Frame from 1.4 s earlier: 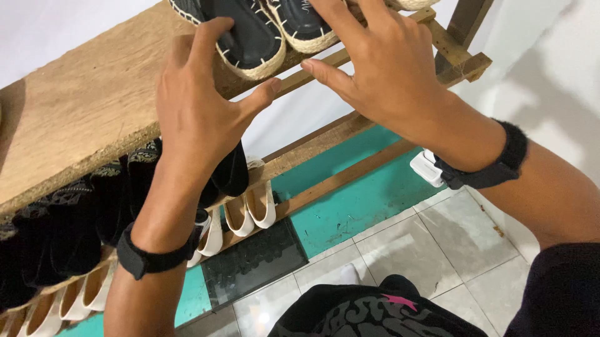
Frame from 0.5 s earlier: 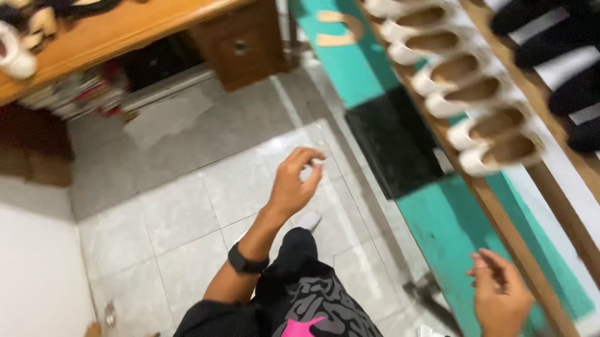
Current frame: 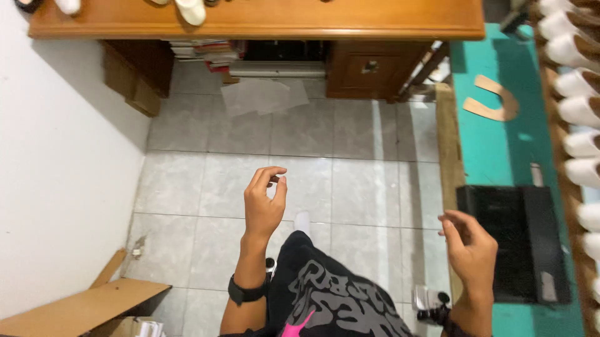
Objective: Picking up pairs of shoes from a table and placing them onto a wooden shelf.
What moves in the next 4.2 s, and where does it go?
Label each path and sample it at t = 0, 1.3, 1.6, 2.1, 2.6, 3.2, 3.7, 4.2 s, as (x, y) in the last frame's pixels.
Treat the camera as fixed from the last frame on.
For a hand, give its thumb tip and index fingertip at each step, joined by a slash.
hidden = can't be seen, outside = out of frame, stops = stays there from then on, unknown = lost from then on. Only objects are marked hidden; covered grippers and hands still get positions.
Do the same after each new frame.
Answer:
yellow slingback flat: hidden outside outside outside outside outside outside (300, 15)
left hand: (283, 177)/(286, 169) outside outside outside outside outside outside outside
right hand: (447, 218)/(448, 208) outside outside outside outside outside outside (326, 13)/(335, 13)

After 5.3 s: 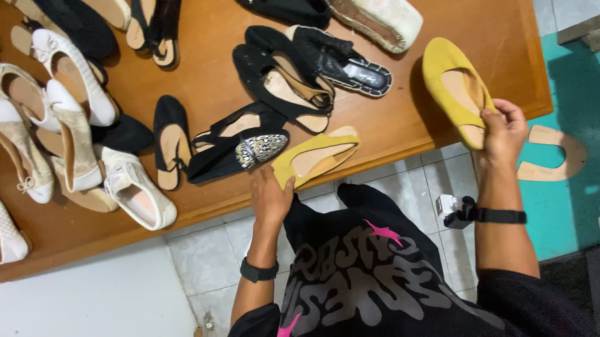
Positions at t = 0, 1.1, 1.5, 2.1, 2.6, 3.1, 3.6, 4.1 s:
yellow slingback flat: (457, 91) (478, 96) (554, 120) (453, 119) (377, 87) (354, 91) stops
yellow slingback flat: (315, 157) (395, 158) (439, 125) (432, 90) (432, 90) (432, 90) (432, 90) (438, 104)
black espadrille mule: (339, 62) (339, 62) (339, 62) (315, 51) (240, 69) (235, 60) stops
black loafer with gold embroidery: (238, 156) (238, 156) (238, 156) (238, 156) (238, 156) (238, 156) (207, 183) (230, 152)
black slingback flat: (279, 89) (279, 89) (279, 89) (292, 98) (226, 125) (217, 101) stops
black slingback flat: (292, 64) (292, 64) (292, 64) (297, 69) (225, 92) (217, 70) stops
black slingback with tan insole: (238, 125) (238, 125) (238, 125) (238, 125) (221, 163) (220, 135) stops
left hand: (293, 180)/(269, 166) (385, 162)/(387, 159) (442, 119)/(447, 111) (360, 97)/(361, 88) (281, 121)/(279, 113) (314, 147)/(315, 145) (241, 182)/(225, 186) (318, 144)/(316, 123)
right hand: (483, 111)/(490, 103) (497, 124)/(496, 119) (557, 156)/(556, 150) (484, 139)/(478, 134) (406, 111)/(399, 110) (408, 121)/(406, 114) (419, 120)/(424, 113) (423, 136)/(454, 117)

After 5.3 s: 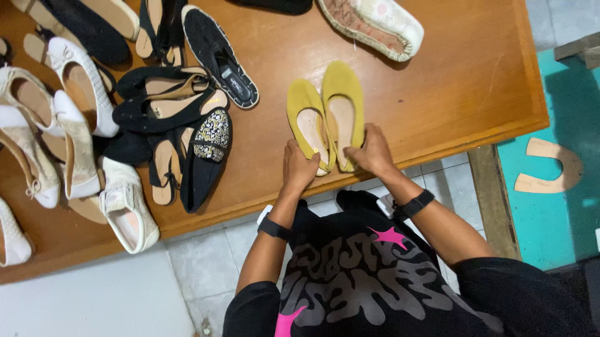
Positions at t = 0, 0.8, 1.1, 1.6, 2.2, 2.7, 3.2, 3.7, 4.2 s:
yellow slingback flat: (308, 124) (366, 166) (456, 279) outside outside hidden hidden hidden hidden
yellow slingback flat: (343, 114) (393, 172) (468, 279) outside outside outside outside outside outside
left hand: (318, 152)/(299, 141) (349, 219)/(349, 181) outside/(439, 289) outside outside unknown
right hand: (346, 147)/(360, 126) (388, 217)/(401, 194) (458, 336)/(480, 319) outside outside unknown

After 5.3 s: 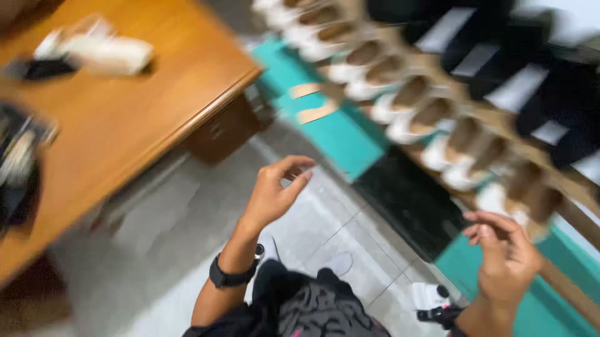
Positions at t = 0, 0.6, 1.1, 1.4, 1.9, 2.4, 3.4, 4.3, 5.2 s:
black slingback flat: hidden (6, 200) (6, 200) (6, 200) (6, 200) (6, 200) (6, 200) (12, 190) outside
left hand: (306, 174)/(309, 161) (7, 334)/(7, 327) outside outside outside outside outside outside (5, 224)/(8, 222)
right hand: (482, 224)/(479, 215) (144, 221)/(139, 214) (24, 217)/(18, 212) outside outside outside outside (19, 172)/(16, 170) outside

